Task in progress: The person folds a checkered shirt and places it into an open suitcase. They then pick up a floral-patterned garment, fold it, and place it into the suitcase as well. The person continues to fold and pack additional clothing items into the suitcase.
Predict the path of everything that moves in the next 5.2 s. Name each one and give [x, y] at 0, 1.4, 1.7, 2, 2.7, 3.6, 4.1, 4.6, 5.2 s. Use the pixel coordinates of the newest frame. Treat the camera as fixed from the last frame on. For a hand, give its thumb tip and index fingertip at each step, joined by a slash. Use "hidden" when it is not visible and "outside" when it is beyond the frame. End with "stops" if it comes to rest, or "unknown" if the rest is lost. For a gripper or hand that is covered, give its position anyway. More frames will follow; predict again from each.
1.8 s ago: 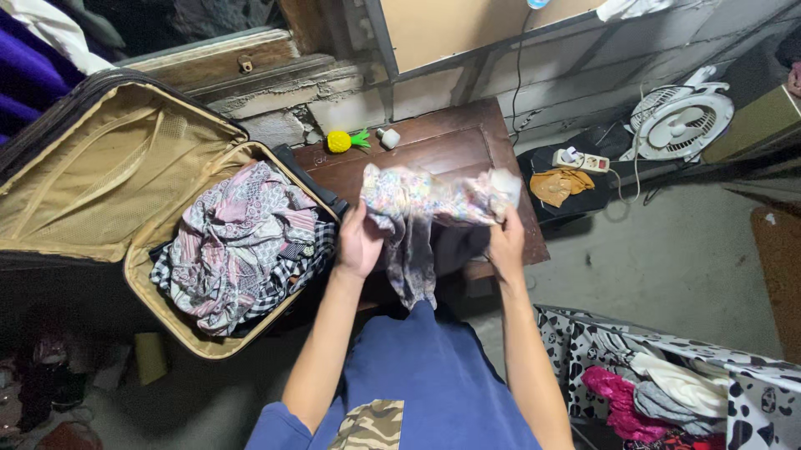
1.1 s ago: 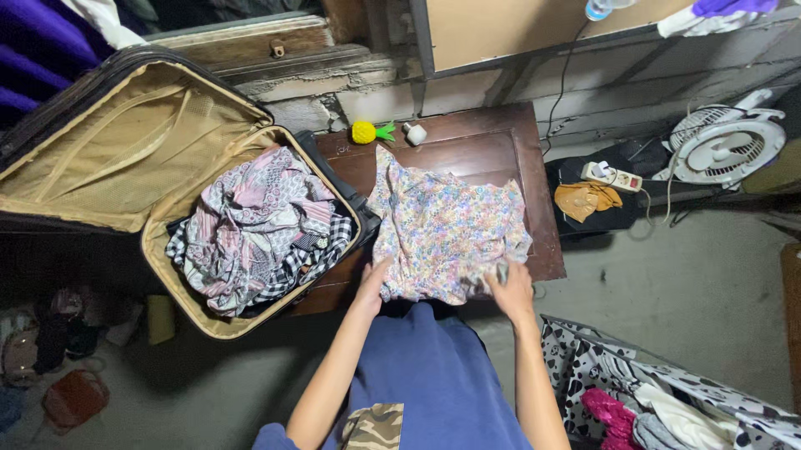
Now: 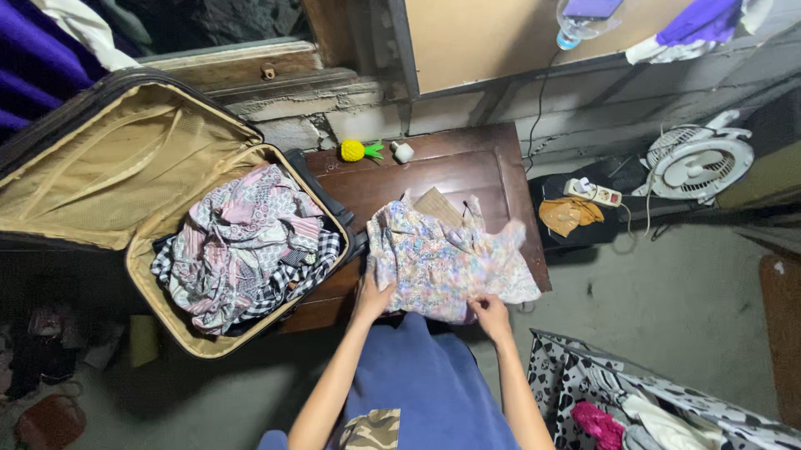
floral-patterned garment: [444, 260] [429, 261] [430, 266] [426, 259] [434, 259] [433, 267] [432, 273] [410, 282] [398, 308]
left hand: [394, 282]/[371, 263] [373, 277]/[369, 264] [379, 282]/[376, 273] [414, 287]/[411, 281] [462, 280]/[461, 275] [479, 272]/[475, 268] [486, 316]/[484, 302] [424, 334]/[420, 329] [378, 394]/[373, 386]
right hand: [468, 298]/[473, 300] [477, 286]/[483, 275] [476, 286]/[480, 286] [504, 273]/[505, 270] [508, 294]/[510, 287] [503, 298]/[509, 292] [503, 305]/[507, 300] [446, 330]/[447, 322] [393, 389]/[394, 379]

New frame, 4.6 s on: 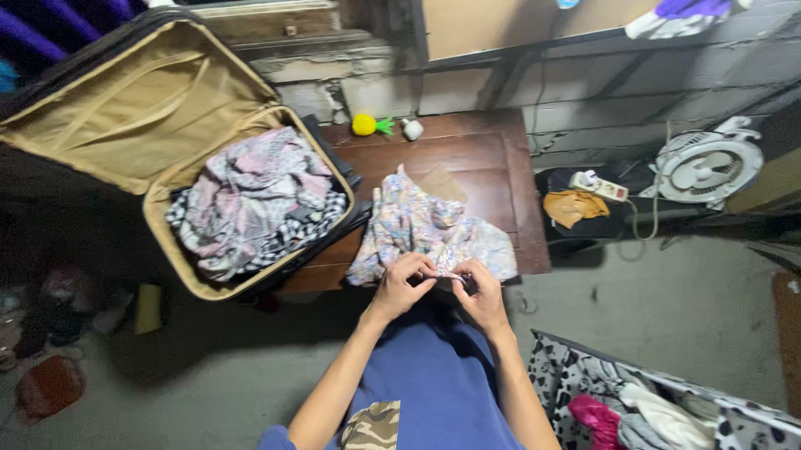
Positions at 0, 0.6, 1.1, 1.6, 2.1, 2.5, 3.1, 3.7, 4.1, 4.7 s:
floral-patterned garment: [423, 233] [410, 257] [429, 242] [434, 221] [436, 221] [431, 219] [433, 222] [432, 221] [453, 229] [439, 213]
left hand: [433, 282]/[430, 276] [385, 337]/[381, 330] [422, 315]/[419, 309] [464, 256]/[463, 255] [480, 256]/[479, 256] [482, 260]/[483, 255] [492, 263]/[491, 258] [491, 250]/[494, 239] [450, 218]/[448, 215] [466, 222]/[475, 224]
right hand: [455, 281]/[456, 273] [400, 334]/[402, 325] [432, 314]/[434, 305] [471, 266]/[474, 254] [486, 264]/[488, 257] [488, 263]/[491, 258] [499, 268]/[498, 261] [504, 253]/[503, 248] [534, 247]/[533, 244] [499, 275]/[494, 278]

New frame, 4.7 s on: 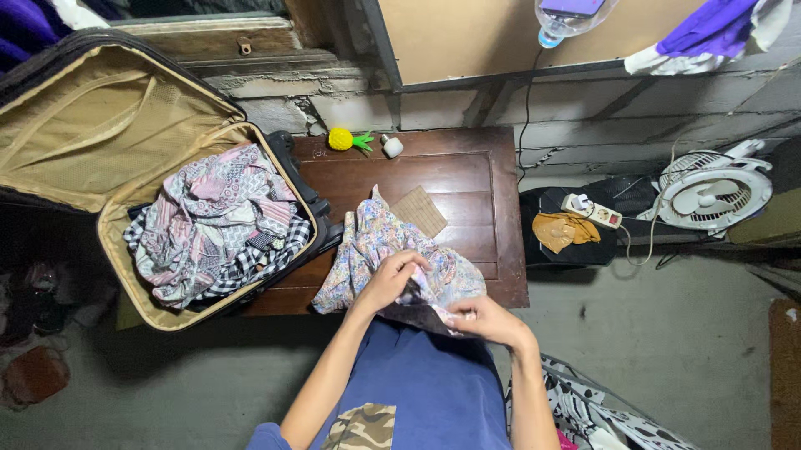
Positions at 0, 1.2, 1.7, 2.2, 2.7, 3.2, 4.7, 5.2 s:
left hand: [416, 266]/[427, 267] [451, 299]/[449, 290] [454, 297]/[451, 289] [444, 294]/[438, 292] [439, 283]/[442, 285] stops
right hand: [449, 322]/[447, 323] [476, 282]/[474, 289] [462, 291]/[465, 288] [448, 298]/[446, 290] [443, 299]/[446, 286] [446, 296]/[449, 293] stops

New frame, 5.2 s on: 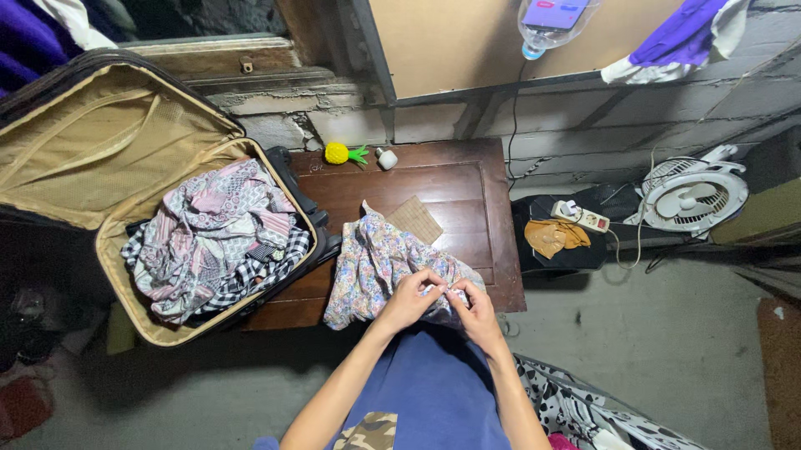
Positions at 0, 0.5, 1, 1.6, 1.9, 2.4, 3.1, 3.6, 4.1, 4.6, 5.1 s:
floral-patterned garment: [390, 265] [388, 260] [395, 273] [414, 290] [414, 276] [456, 247] [459, 228] [461, 219] [464, 211] [464, 213] [458, 216]
left hand: [442, 287]/[443, 284] [424, 284]/[423, 280] [398, 309]/[396, 300] [406, 298]/[410, 284] [427, 281]/[434, 266] [408, 264]/[408, 247] [444, 260]/[450, 248] [459, 247]/[458, 238] [467, 251]/[468, 237] [468, 248]/[465, 237] [466, 253]/[465, 245]
right hand: [449, 294]/[449, 295] [430, 289]/[432, 292] [418, 318]/[418, 314] [455, 363]/[458, 351] [480, 335]/[477, 337] [484, 298]/[475, 276] [510, 270]/[514, 247] [488, 274]/[516, 238] [483, 238]/[484, 234] [480, 246]/[479, 240] [477, 252]/[476, 243]

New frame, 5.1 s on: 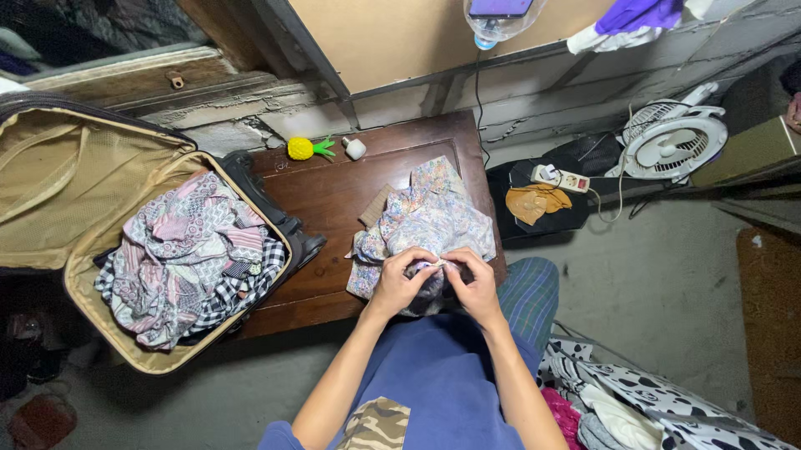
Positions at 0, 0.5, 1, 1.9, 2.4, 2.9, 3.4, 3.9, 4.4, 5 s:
left hand: [434, 269]/[433, 260] [430, 271]/[430, 264] [426, 264]/[426, 259] [437, 262]/[435, 258] [426, 261]/[424, 253] [430, 247]/[426, 246] [440, 251]/[436, 239] [443, 255]/[440, 252] stops
right hand: [445, 266]/[444, 257] [439, 275]/[442, 263] [435, 271]/[438, 262] [442, 265]/[444, 261] [492, 246]/[494, 242] [462, 269]/[455, 261] [458, 254]/[459, 253] [456, 255]/[458, 256] [452, 256]/[453, 253] [459, 252]/[458, 249]

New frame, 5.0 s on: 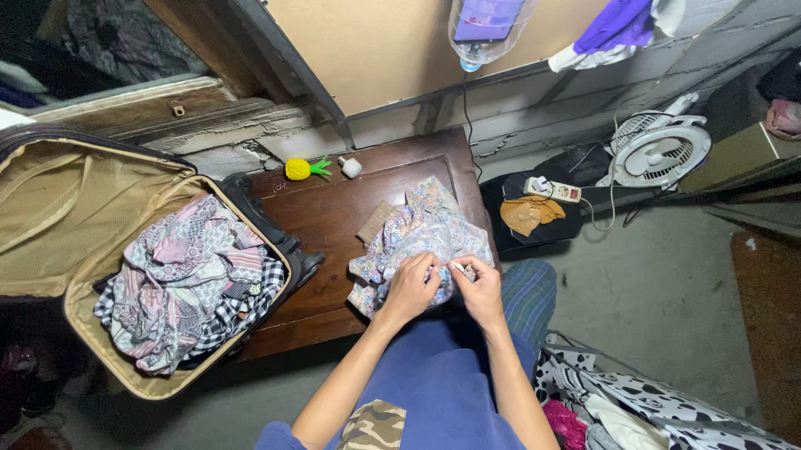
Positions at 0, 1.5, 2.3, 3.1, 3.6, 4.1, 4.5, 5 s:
floral-patterned garment: [419, 240] [418, 249] [426, 261] [418, 286] [417, 278] [404, 264] stops
left hand: [437, 269]/[434, 269] [455, 282]/[454, 271] [453, 317]/[455, 309] [433, 338]/[432, 332] [416, 321]/[417, 311] [385, 301]/[385, 295] [382, 302]/[380, 299] [379, 303]/[377, 300]
right hand: [451, 267]/[450, 265] [478, 268]/[470, 266] [479, 304]/[469, 306] [453, 320]/[448, 319] [436, 313]/[431, 308] [404, 294]/[400, 286] [394, 298]/[386, 287] [380, 313]/[383, 298]

